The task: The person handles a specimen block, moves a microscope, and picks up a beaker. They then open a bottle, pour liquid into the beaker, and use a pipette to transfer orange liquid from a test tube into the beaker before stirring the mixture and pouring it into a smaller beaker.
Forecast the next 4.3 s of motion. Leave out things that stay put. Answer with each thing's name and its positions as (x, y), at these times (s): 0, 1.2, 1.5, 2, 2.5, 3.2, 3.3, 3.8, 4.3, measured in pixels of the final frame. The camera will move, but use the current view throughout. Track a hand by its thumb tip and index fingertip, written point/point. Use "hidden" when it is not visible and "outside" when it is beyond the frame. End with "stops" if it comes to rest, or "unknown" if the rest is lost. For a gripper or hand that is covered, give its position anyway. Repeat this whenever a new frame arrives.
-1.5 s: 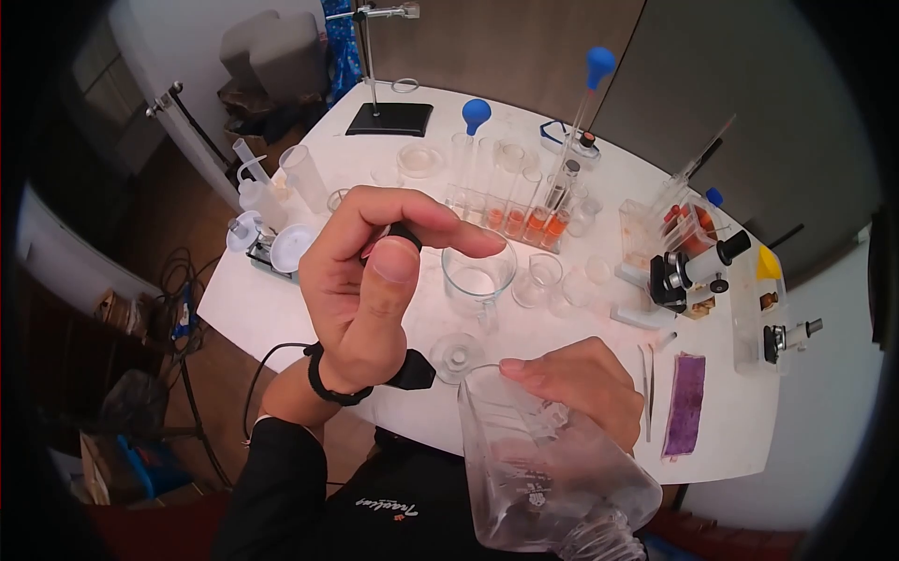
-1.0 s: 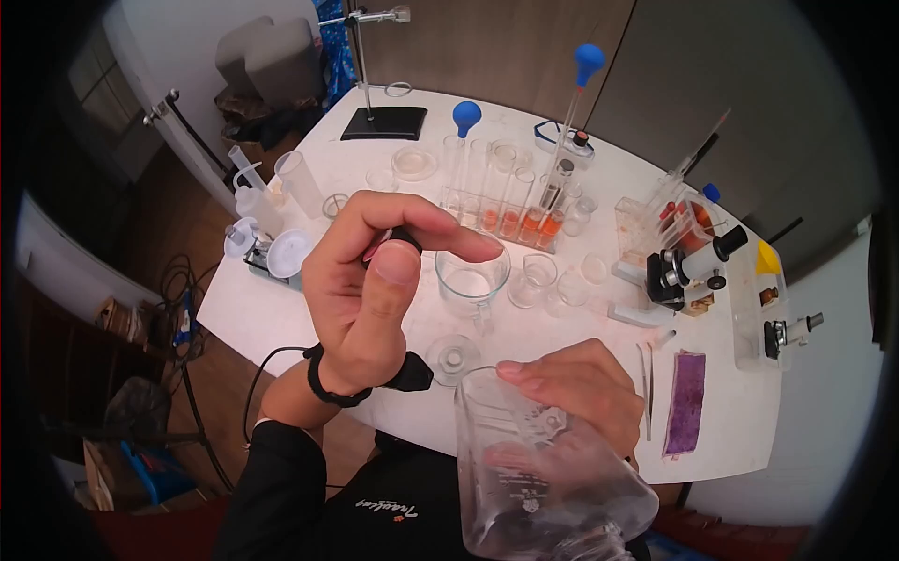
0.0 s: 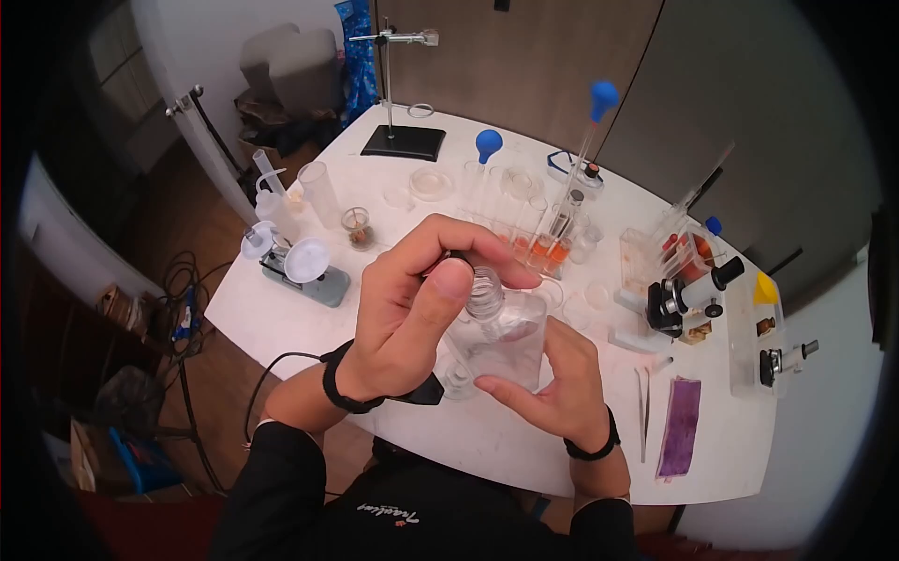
clear glass bottle: (499, 334) (493, 347) (493, 362) (508, 357) (505, 368) (497, 371) (500, 371) (492, 267) (367, 131)
black bottle cap with red top: (457, 261) (423, 294) (417, 299) (448, 301) (444, 314) (432, 319) (435, 317) (433, 200) hidden
left hand: (456, 268)/(499, 255) (463, 291)/(455, 283) (452, 311)/(471, 286) (446, 337)/(490, 274) (479, 339)/(497, 298) (477, 337)/(487, 299) (477, 336)/(488, 296) (463, 207)/(452, 206) (345, 101)/(336, 95)
right hand: (482, 380)/(513, 332) (488, 394)/(502, 352) (487, 401)/(497, 359) (510, 407)/(516, 363) (516, 417)/(510, 365) (509, 421)/(502, 366) (514, 418)/(509, 366) (525, 350)/(568, 279) (568, 392)/(594, 353)

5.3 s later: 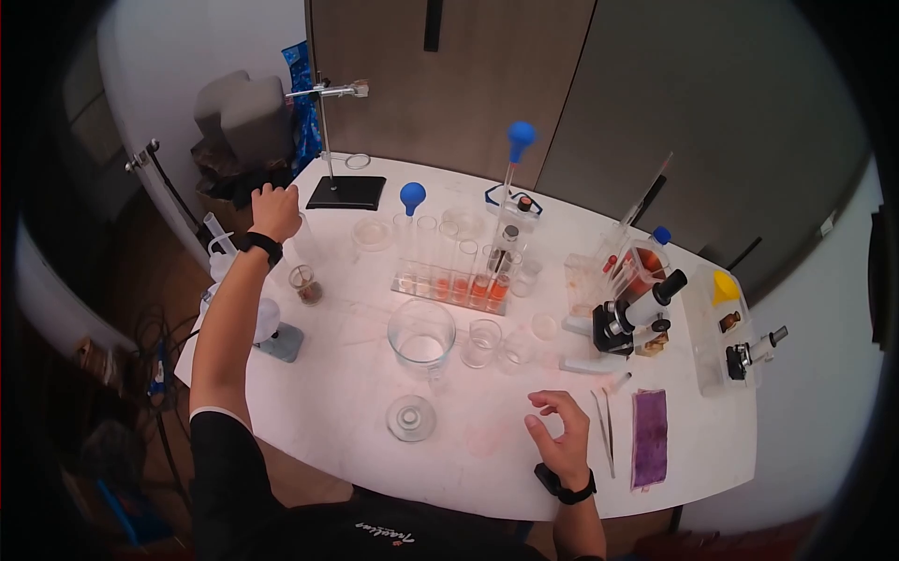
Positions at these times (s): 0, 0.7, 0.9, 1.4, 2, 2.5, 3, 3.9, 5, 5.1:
left hand: (288, 210)/(289, 199) (304, 199)/(294, 182) (317, 222)/(305, 201) (198, 292)/(199, 292) (223, 349)/(245, 385) (262, 369)/(270, 395) (260, 369)/(262, 385) (270, 376)/(272, 385) (370, 332)/(374, 339) (372, 328)/(376, 335)
right hand: (532, 418)/(537, 399) (529, 418)/(531, 402) (535, 414)/(537, 404) (571, 396)/(567, 395) (576, 393)/(570, 396) (580, 386)/(576, 398) (575, 383)/(575, 400) (576, 386)/(575, 397) (492, 411)/(495, 400) (471, 407)/(476, 393)

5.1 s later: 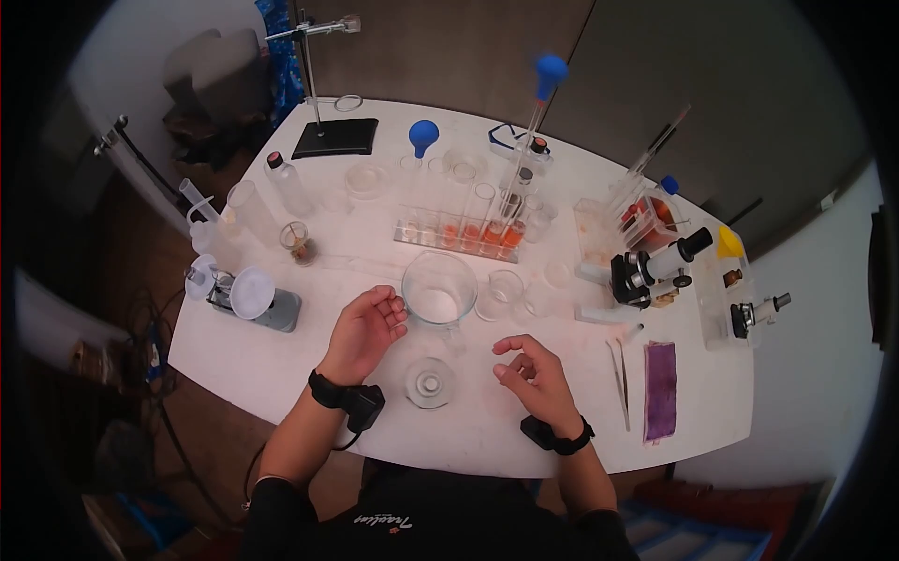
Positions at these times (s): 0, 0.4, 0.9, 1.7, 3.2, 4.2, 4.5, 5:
glass alcohol lamp: (430, 383) (430, 383) (430, 383) (430, 383) (462, 387) (409, 389) (395, 390) (384, 375)
left hand: (382, 289)/(387, 296) (382, 283)/(388, 289) (383, 288)/(390, 294) (386, 296)/(392, 304) (389, 296)/(395, 306) (410, 407)/(405, 342) (401, 412)/(393, 347) (387, 391)/(379, 337)
right hand: (499, 370)/(501, 354) (446, 346)/(450, 342) (455, 334)/(456, 338) (462, 334)/(462, 342) (443, 406)/(453, 353) (396, 411)/(407, 351) (389, 408)/(396, 360) (384, 393)/(383, 338)

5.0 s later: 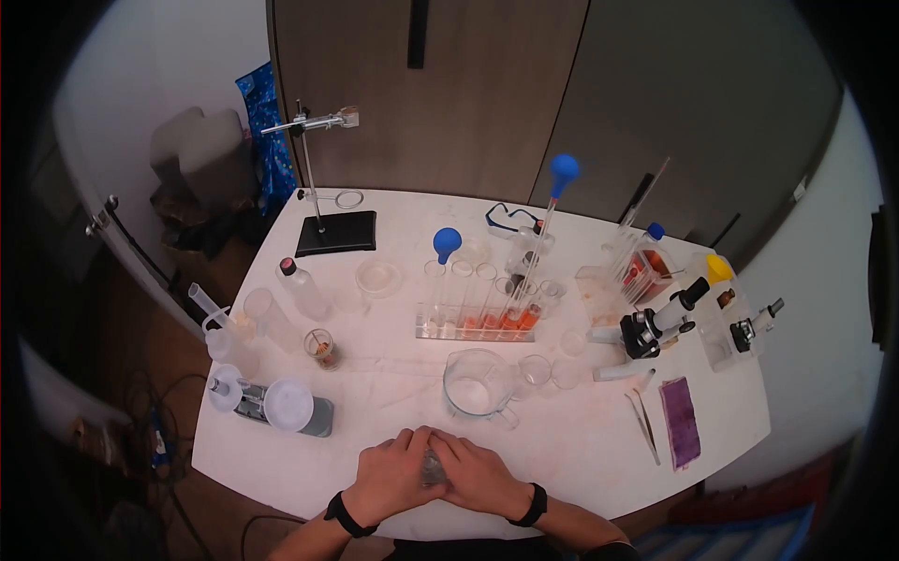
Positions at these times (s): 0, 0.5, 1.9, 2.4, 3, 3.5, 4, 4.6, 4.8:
glass alcohol lamp: (433, 467) (400, 394) (377, 342) stops
glass measuring beaker with handle: (478, 386) (478, 386) (478, 386) (478, 386) (478, 386) (475, 385) (475, 382) (471, 371) (467, 362)
curved metal tweezers: (643, 425) (643, 425) (643, 425) (643, 425) (643, 425) (642, 417) (639, 428) (591, 418) (629, 411)
left hand: (443, 483)/(428, 436) (418, 412)/(387, 374) (425, 386)/(410, 373) (439, 378)/(438, 372) (486, 423)/(451, 354) (484, 425)/(459, 357) (484, 420)/(462, 358) (480, 408)/(454, 348) (477, 400)/(450, 342)
right hand: (438, 484)/(432, 436) (501, 471)/(507, 432) (607, 400)/(599, 403) (611, 402)/(602, 404) (660, 423)/(667, 414) (643, 433)/(655, 423) (642, 440)/(649, 437) (605, 438)/(610, 420) (635, 435)/(631, 432)

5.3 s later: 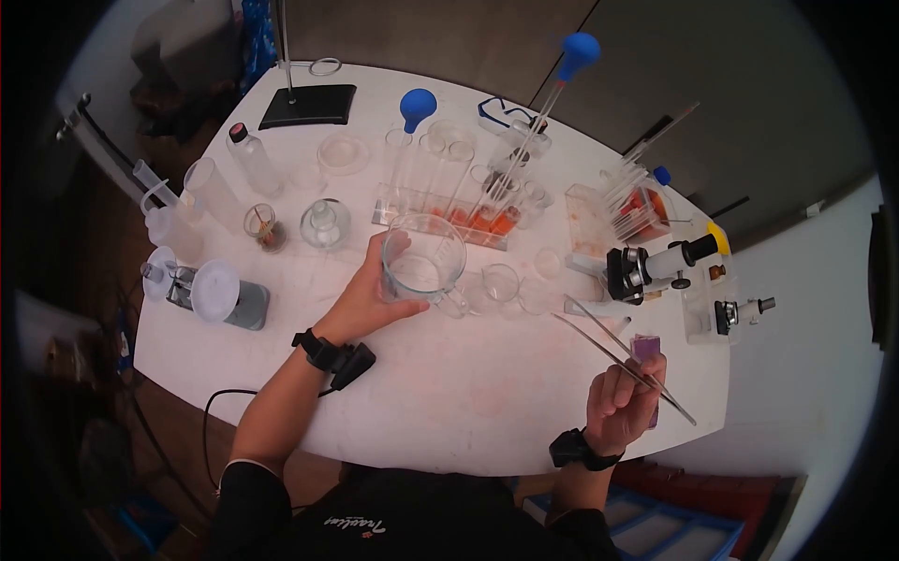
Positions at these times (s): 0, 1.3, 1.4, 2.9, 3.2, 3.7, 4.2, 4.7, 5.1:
curved metal tweezers: (629, 365) (517, 355) (507, 359) (547, 341) (601, 344) (603, 348) (604, 343) (596, 337) (609, 334)
right hand: (659, 391)/(642, 372) (499, 353)/(504, 350) (483, 363)/(491, 359) (526, 331)/(530, 335) (618, 339)/(604, 337) (605, 335)/(595, 336) (608, 330)/(597, 333) (601, 326)/(592, 321) (620, 330)/(608, 318)

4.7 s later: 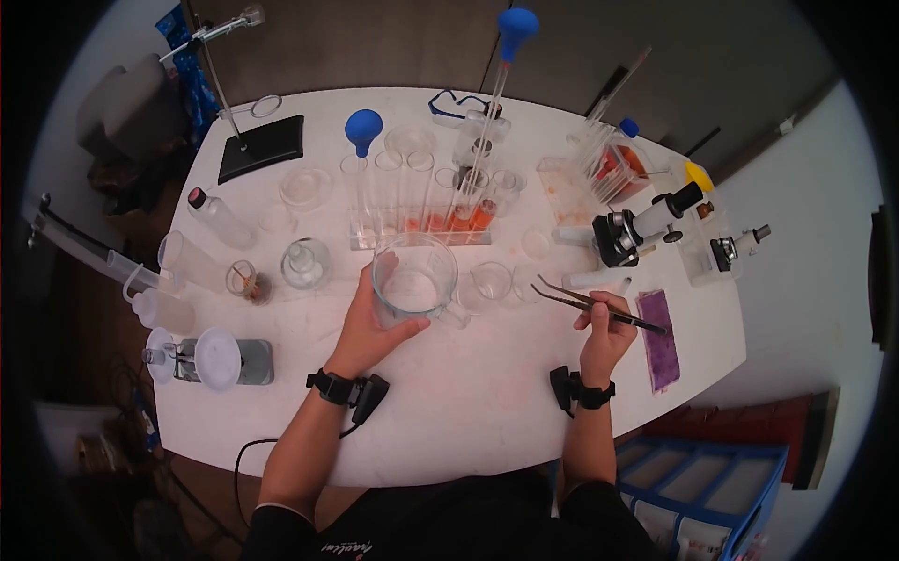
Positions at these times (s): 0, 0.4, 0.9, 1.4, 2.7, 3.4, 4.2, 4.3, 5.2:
curved metal tweezers: (600, 309) (612, 302) (616, 297) (622, 304) (617, 294) (612, 296) (604, 292) (605, 288) (600, 294)
right hand: (602, 300)/(592, 296) (622, 300)/(608, 289) (628, 291)/(612, 285) (634, 299)/(616, 294) (640, 287)/(620, 287) (634, 287)/(617, 290) (625, 289)/(603, 282) (626, 288)/(603, 278) (638, 293)/(604, 286)

